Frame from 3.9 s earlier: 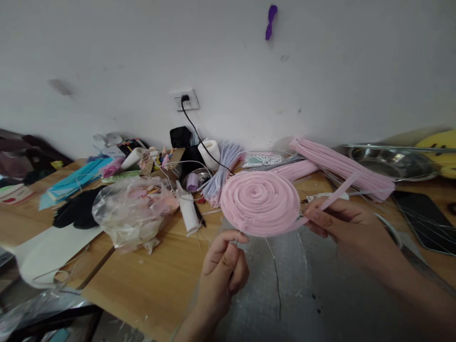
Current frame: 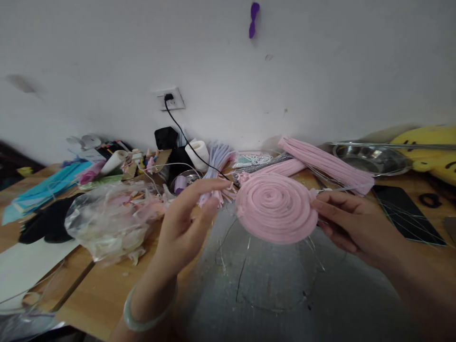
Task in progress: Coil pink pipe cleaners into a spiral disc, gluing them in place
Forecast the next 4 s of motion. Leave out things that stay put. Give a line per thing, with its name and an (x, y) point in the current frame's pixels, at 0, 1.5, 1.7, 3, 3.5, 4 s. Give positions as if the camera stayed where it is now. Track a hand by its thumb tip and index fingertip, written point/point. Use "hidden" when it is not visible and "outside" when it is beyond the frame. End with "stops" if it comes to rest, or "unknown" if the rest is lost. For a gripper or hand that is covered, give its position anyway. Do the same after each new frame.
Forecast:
pink pipe cleaner spiral disc on wire frame: (276, 206) (272, 218) (272, 220) (271, 206) (272, 206) (260, 201)
white hot glue gun with orange trigger: (329, 195) (329, 195) (329, 195) (329, 195) (328, 198) outside
left hand: (216, 199)/(229, 188) (287, 244)/(291, 208) (285, 235)/(286, 212) (275, 266)/(279, 258) (273, 269)/(280, 256) (254, 245)/(259, 247)
right hand: (308, 199)/(318, 220) (297, 212)/(308, 231) (297, 212)/(310, 232) unknown

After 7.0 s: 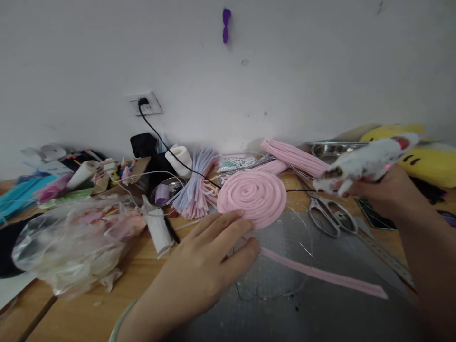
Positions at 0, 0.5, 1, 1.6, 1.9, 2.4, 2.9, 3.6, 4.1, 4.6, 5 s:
pink pipe cleaner spiral disc on wire frame: (252, 198) (254, 198) (255, 198) (257, 199) (257, 201) (259, 204) (258, 206) (253, 207) (248, 198) (245, 198) (242, 197)
white hot glue gun with orange trigger: (367, 163) (309, 187) (309, 189) (309, 189) (309, 189) (309, 189) (309, 189) (309, 189) (309, 189) (310, 191) (403, 162)
left hand: (245, 248)/(251, 247) (251, 247)/(256, 246) (254, 242)/(260, 241) (255, 237)/(263, 221) (252, 235)/(264, 224) (253, 238)/(266, 232) (258, 243)/(264, 239) (265, 247)/(260, 237) (251, 231)/(254, 225) (246, 229)/(250, 224) (242, 227)/(247, 224)
right hand: (332, 183)/(350, 177) (299, 191)/(309, 199) (369, 310)/(354, 277) (330, 202)/(329, 209) (313, 195)/(313, 202) (299, 192)/(298, 200) (286, 190)/(280, 191) (287, 193)/(282, 195) unknown

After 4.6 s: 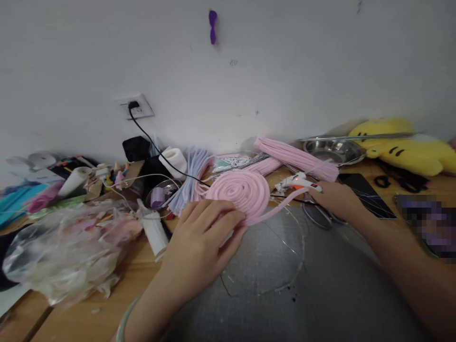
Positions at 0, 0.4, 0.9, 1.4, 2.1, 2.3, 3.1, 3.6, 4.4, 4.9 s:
pink pipe cleaner spiral disc on wire frame: (237, 195) (235, 194) (241, 199) (242, 202) (241, 201) (241, 201) (241, 201) stops
white hot glue gun with orange trigger: (299, 184) (366, 150) hidden hidden (283, 180) (291, 180) (296, 186) stops
left hand: (239, 225)/(243, 220) (236, 223)/(241, 219) (247, 234)/(248, 226) (247, 234)/(248, 229) (246, 234)/(249, 228) (247, 234)/(247, 227) (254, 239)/(249, 227) (254, 240)/(249, 226) (253, 239)/(250, 225) (252, 235)/(252, 227)
right hand: (306, 186)/(316, 197) (347, 174)/(352, 171) (317, 190)/(324, 177) (315, 194)/(316, 184) (309, 191)/(312, 182) (309, 192)/(312, 181) unknown

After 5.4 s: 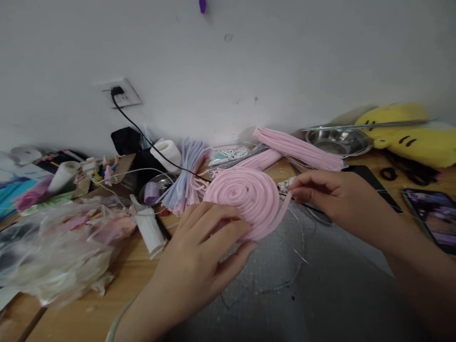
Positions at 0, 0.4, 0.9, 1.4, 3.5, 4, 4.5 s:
pink pipe cleaner spiral disc on wire frame: (241, 199) (241, 200) (240, 200) (224, 190) (187, 208) (188, 208) (183, 211)
white hot glue gun with orange trigger: (291, 184) (291, 184) (291, 184) hidden (301, 183) (386, 63) (320, 52)
left hand: (247, 236)/(248, 233) (247, 235)/(250, 233) (245, 237)/(250, 236) (195, 220)/(211, 217) (176, 255)/(192, 264) (181, 266)/(200, 259) (172, 265)/(183, 269)
right hand: (291, 189)/(288, 195) (286, 187)/(284, 195) (274, 182)/(273, 188) (269, 191)/(268, 202) (307, 190)/(316, 190) (377, 103)/(358, 104) (307, 89)/(304, 117)

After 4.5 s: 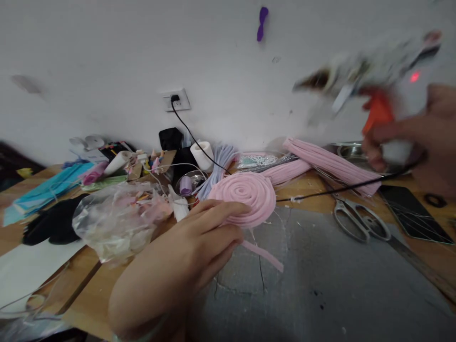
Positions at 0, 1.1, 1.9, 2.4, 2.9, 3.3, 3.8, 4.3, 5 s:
white hot glue gun with orange trigger: (378, 81) (327, 212) (358, 167) (326, 197) (337, 193) stops
left hand: (235, 238)/(240, 245) (237, 239)/(233, 251) (237, 239)/(240, 242) (242, 239)/(244, 241) (248, 240)/(240, 247) (242, 232)/(252, 231) (247, 230)/(259, 217) (251, 228)/(261, 219) (248, 227)/(262, 222)
right hand: (365, 110)/(353, 132) (328, 228)/(336, 228) (343, 191)/(358, 195) (333, 193)/(335, 205) (294, 241)/(273, 250) (297, 229)/(276, 236) (296, 217)/(277, 221) (294, 211)/(277, 207) (278, 204)/(282, 209)

